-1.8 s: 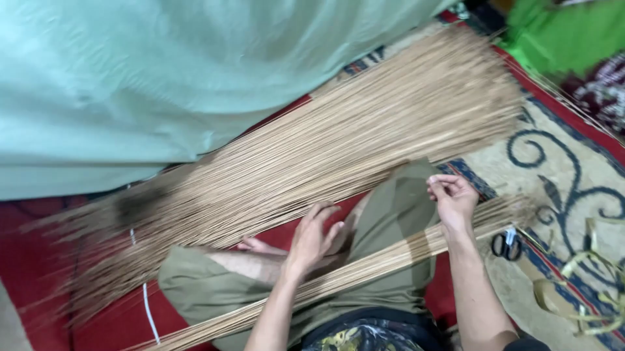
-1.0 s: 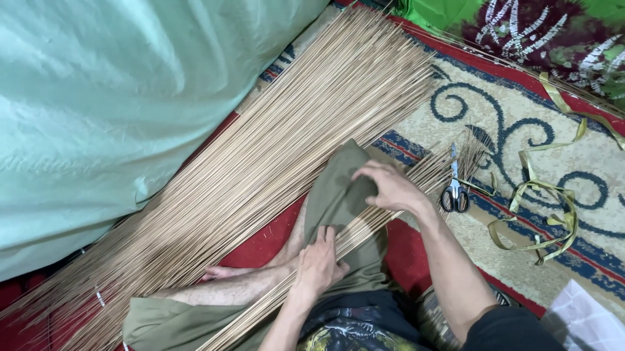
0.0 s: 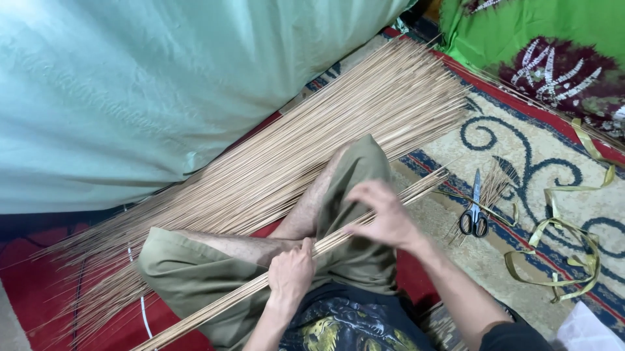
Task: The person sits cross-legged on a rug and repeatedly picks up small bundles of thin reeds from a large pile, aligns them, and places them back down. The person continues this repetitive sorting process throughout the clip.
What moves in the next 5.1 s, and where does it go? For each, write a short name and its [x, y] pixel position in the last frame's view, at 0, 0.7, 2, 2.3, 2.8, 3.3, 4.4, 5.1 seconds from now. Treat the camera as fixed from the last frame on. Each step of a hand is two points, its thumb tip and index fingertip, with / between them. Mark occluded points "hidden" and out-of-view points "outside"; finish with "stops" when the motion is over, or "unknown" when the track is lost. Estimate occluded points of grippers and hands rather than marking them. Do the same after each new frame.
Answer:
slim bundle of thin reeds: [262, 282] [254, 275] [295, 227] [310, 204] [304, 210] [305, 238] [308, 242] [311, 247]
left hand: [315, 254]/[306, 247] [303, 249]/[305, 242] [362, 189]/[358, 176] [370, 170]/[363, 166] [373, 166]/[368, 157] [372, 196]/[370, 202] [296, 255]/[292, 247] [330, 260]/[311, 231]
right hand: [344, 231]/[346, 203] [414, 167]/[393, 181] [405, 196]/[414, 190] [405, 201]/[418, 203] [411, 199]/[416, 179] [383, 180]/[371, 168] [378, 195]/[370, 193] [337, 191]/[334, 185]

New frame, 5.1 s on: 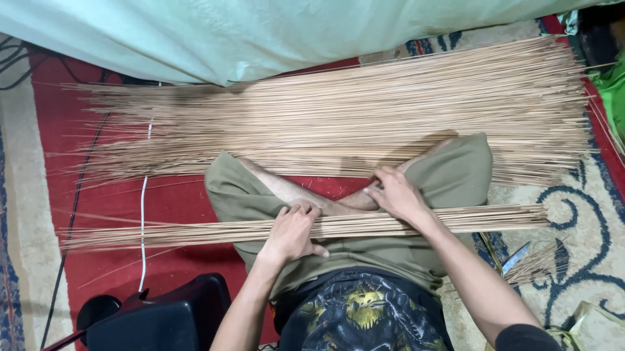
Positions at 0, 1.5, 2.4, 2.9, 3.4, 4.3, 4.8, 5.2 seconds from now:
slim bundle of thin reeds: [312, 227] [306, 233] [325, 237] [306, 237] [315, 226] [321, 222] [313, 223] [313, 223]
left hand: [324, 258]/[321, 217] [336, 131]/[316, 102] [304, 249]/[298, 243] unknown
right hand: [368, 189]/[369, 180] [367, 103]/[389, 122] [391, 239]/[379, 224] [385, 222]/[380, 212] [378, 212]/[371, 207] [363, 229]/[365, 197] [366, 139]/[365, 109] [371, 127]/[372, 124]

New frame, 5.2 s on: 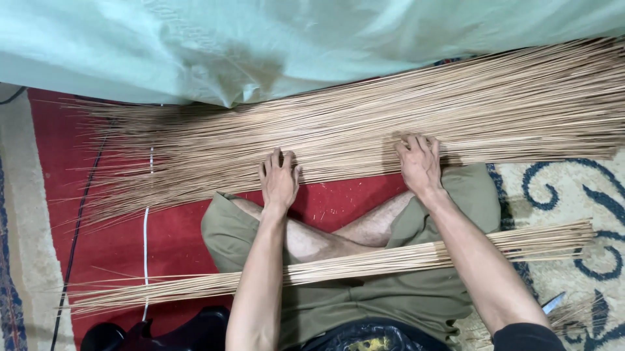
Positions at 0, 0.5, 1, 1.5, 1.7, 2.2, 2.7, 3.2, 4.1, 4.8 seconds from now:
single thin reed: hidden [353, 155] [338, 230] hidden hidden hidden hidden hidden hidden hidden
left hand: [299, 167]/[293, 154] [300, 171]/[299, 169] [256, 253]/[256, 247] [294, 291]/[289, 282] [302, 291]/[299, 283] [290, 282]/[298, 274] [309, 200]/[302, 189] [304, 173]/[305, 162] [272, 254]/[271, 251] [285, 284]/[271, 277]
right hand: [396, 154]/[396, 149] [405, 155]/[407, 153] [427, 217]/[424, 211] [387, 269]/[383, 265] [374, 272]/[371, 268] [366, 273]/[364, 266] [392, 174]/[392, 166] [398, 153]/[389, 144] [432, 226]/[430, 222] [383, 268]/[384, 265]

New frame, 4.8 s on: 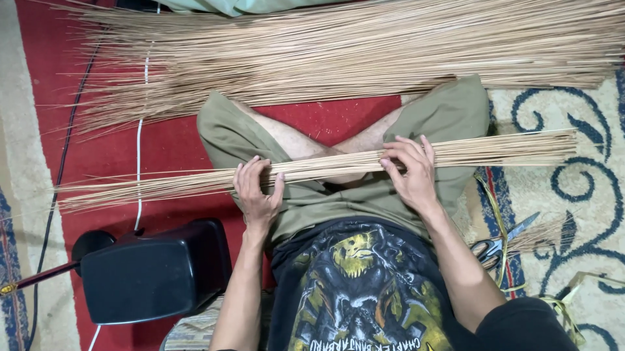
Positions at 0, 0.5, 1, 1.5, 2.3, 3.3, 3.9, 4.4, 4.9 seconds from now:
slim bundle of thin reeds: [322, 169] [323, 170] [319, 174] [319, 174] [319, 174] [308, 173] [297, 175] [297, 173] [325, 173]
left hand: [284, 174]/[271, 166] [298, 146]/[286, 138] [315, 88]/[311, 68] [317, 93]/[317, 71] [286, 148]/[285, 144] [210, 301]/[219, 278] unknown
right hand: [380, 162]/[382, 159] [387, 141]/[394, 131] [397, 80]/[396, 70] [395, 70]/[397, 70] [398, 137]/[396, 135] [377, 155]/[380, 156] [372, 153]/[374, 155] [372, 152]/[374, 154] [387, 98]/[390, 92]

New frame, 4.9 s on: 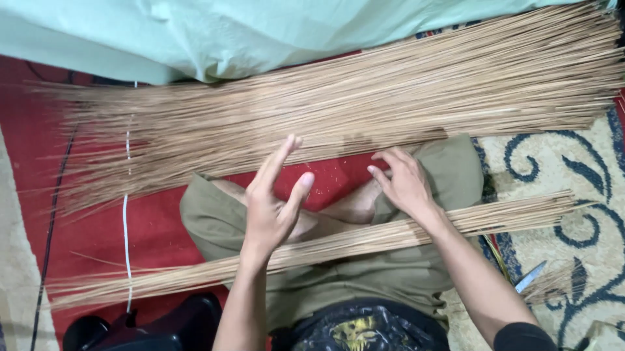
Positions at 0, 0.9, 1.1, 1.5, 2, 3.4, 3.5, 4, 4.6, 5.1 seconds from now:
single thin reed: hidden hidden [260, 139] [228, 210] hidden hidden hidden hidden hidden hidden
left hand: [306, 183]/[290, 142] [297, 143]/[294, 138] [292, 140]/[292, 138] [278, 203]/[277, 200] [273, 272]/[272, 270] [312, 265]/[283, 231] [311, 239]/[289, 212] [304, 149]/[300, 142] [300, 145]/[300, 143] [262, 163]/[263, 158]
right hand: [370, 168]/[373, 159] [365, 123]/[366, 123] [369, 126]/[370, 124] [393, 180]/[392, 177] [393, 241]/[394, 238] [368, 274]/[372, 225] [370, 258]/[370, 214] [373, 134]/[372, 122] [379, 121]/[379, 120] [425, 137]/[423, 130]

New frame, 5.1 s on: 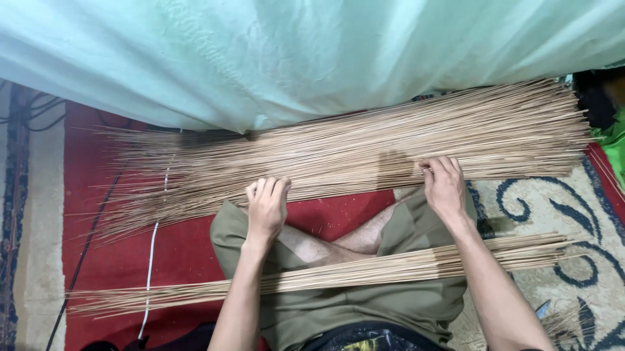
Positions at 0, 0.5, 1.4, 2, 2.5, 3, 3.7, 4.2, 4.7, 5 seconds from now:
single thin reed: [332, 176] [318, 255] hidden hidden hidden hidden hidden hidden hidden hidden
single thin reed: hidden hidden hidden hidden hidden hidden [347, 174] [347, 240] [347, 264] [346, 264]
left hand: [289, 187]/[290, 183] [293, 267]/[289, 262] [312, 272]/[310, 272] [309, 225]/[308, 210] [304, 194]/[304, 186] [302, 195]/[304, 190] [305, 182]/[304, 182] [292, 258]/[293, 253] [280, 281]/[283, 274] [277, 283]/[276, 278]
right hand: [424, 173]/[422, 167] [414, 244]/[410, 241] [387, 261]/[389, 257] [392, 202]/[392, 195] [385, 182]/[385, 180] [383, 182]/[384, 182] [391, 177]/[393, 175] [407, 230]/[404, 225] [402, 262]/[400, 256] [390, 268]/[388, 261]

